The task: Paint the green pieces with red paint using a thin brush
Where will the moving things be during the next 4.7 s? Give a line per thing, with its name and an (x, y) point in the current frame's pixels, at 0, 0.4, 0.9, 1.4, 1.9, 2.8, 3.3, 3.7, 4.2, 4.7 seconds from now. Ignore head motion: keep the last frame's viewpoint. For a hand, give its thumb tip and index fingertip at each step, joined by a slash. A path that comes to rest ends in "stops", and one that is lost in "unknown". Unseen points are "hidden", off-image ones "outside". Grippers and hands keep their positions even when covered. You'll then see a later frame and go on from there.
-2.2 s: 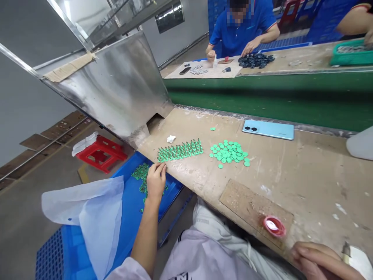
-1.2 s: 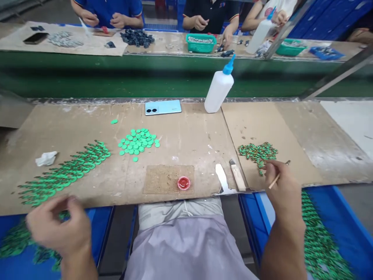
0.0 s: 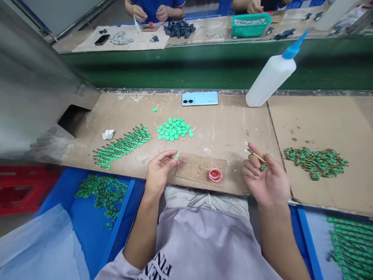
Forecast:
thin wooden brush: (258, 157) (260, 165) (252, 172) (238, 171) (235, 171) (241, 167) (254, 195) (253, 196) (245, 210) (248, 197)
green plastic disc base: (175, 157) (185, 171) (196, 176) (201, 182) (204, 184) (200, 180) (208, 191) (209, 194) (211, 196) (208, 193)
small green and brown figurine: (263, 166) (255, 169) (246, 173) (238, 177) (234, 177) hidden hidden hidden hidden hidden
left hand: (178, 158)/(177, 153) (189, 170)/(186, 168) (201, 179)/(198, 173) (208, 186)/(205, 179) (209, 190)/(208, 181) (206, 184)/(205, 179) (214, 198)/(213, 188) (216, 198)/(214, 190) (212, 196)/(217, 194) (212, 196)/(214, 190)
right hand: (266, 151)/(250, 149) (250, 162)/(247, 160) (240, 169)/(236, 170) (223, 168)/(224, 174) (218, 169)/(218, 175) (233, 164)/(230, 168) (242, 193)/(235, 195) (231, 195)/(225, 199) (217, 204)/(223, 210) (226, 195)/(217, 199)

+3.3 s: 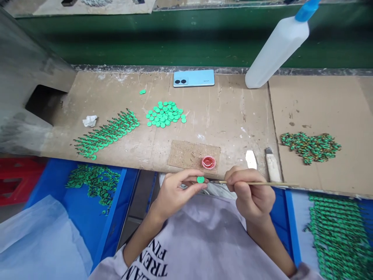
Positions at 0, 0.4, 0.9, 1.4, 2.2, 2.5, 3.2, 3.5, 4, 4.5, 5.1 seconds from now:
thin wooden brush: (248, 184) (247, 185) (237, 199) (241, 185) (231, 160) (228, 160) (233, 160) (230, 162) (248, 172) (242, 182) (230, 194)
small green and brown figurine: hidden hidden hidden hidden (231, 166) (228, 167) (231, 167) (228, 168) (230, 176) (232, 186) hidden
left hand: (206, 186)/(205, 176) (208, 186)/(206, 178) (204, 184)/(209, 182) (204, 184)/(206, 178) (199, 179)/(200, 174) (199, 180)/(200, 174) (198, 180)/(199, 174) (198, 178)/(200, 172) (200, 179)/(201, 173) (204, 183)/(203, 175) (198, 178)/(203, 176)
right hand: (235, 182)/(228, 184) (223, 185)/(217, 188) (209, 194)/(215, 199) (219, 184)/(209, 188) (214, 157)/(213, 166) (212, 157)/(210, 167) (215, 157)/(213, 165) (213, 160)/(210, 164) (222, 171)/(218, 172) (215, 180)/(212, 182) (205, 189)/(208, 195)

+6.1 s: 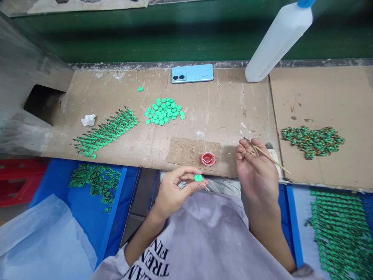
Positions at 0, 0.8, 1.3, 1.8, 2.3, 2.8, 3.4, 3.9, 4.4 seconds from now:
thin wooden brush: (266, 155) (234, 183) (242, 185) (247, 185) (238, 189) (231, 192) (232, 183) (233, 186) (232, 187)
green plastic disc base: (198, 178) (200, 180) (200, 180) (198, 179) (201, 179) (201, 180) (202, 182) (204, 183) (204, 188)
small green and brown figurine: (254, 152) (230, 165) (213, 173) (217, 172) (210, 177) (207, 179) (208, 174) (207, 179) (206, 182)
left hand: (206, 183)/(200, 176) (210, 187)/(205, 178) (210, 187)/(205, 178) (208, 185)/(203, 177) (211, 185)/(205, 176) (210, 186)/(206, 179) (211, 186)/(206, 180) (213, 186)/(207, 183) (214, 192)/(206, 190)
right hand: (242, 152)/(249, 143) (217, 176)/(208, 169) (212, 177)/(216, 177) (214, 178)/(218, 173) (213, 179)/(212, 181) (211, 182)/(206, 183) (210, 177)/(209, 175) (209, 179)/(209, 180) (209, 182)/(209, 183)

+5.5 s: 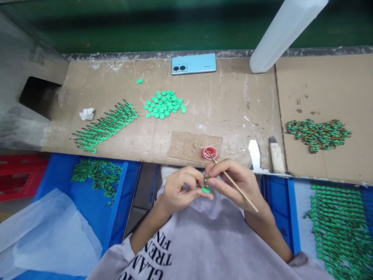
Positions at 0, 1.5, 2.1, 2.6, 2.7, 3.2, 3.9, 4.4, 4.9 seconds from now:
left hand: (215, 197)/(193, 194) (216, 193)/(194, 196) (214, 191)/(198, 196) (208, 186)/(197, 196) (208, 186)/(198, 196) (218, 193)/(198, 194) (213, 189)/(200, 196) (209, 186)/(194, 199) (217, 194)/(197, 197)

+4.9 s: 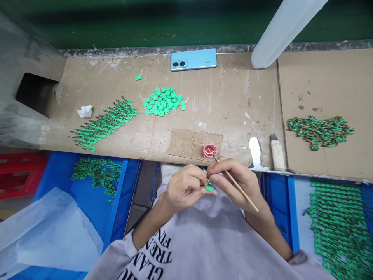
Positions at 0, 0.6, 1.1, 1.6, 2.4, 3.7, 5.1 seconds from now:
left hand: (217, 192)/(196, 195) (218, 194)/(190, 192) (216, 192)/(185, 194) (219, 197)/(189, 194) stops

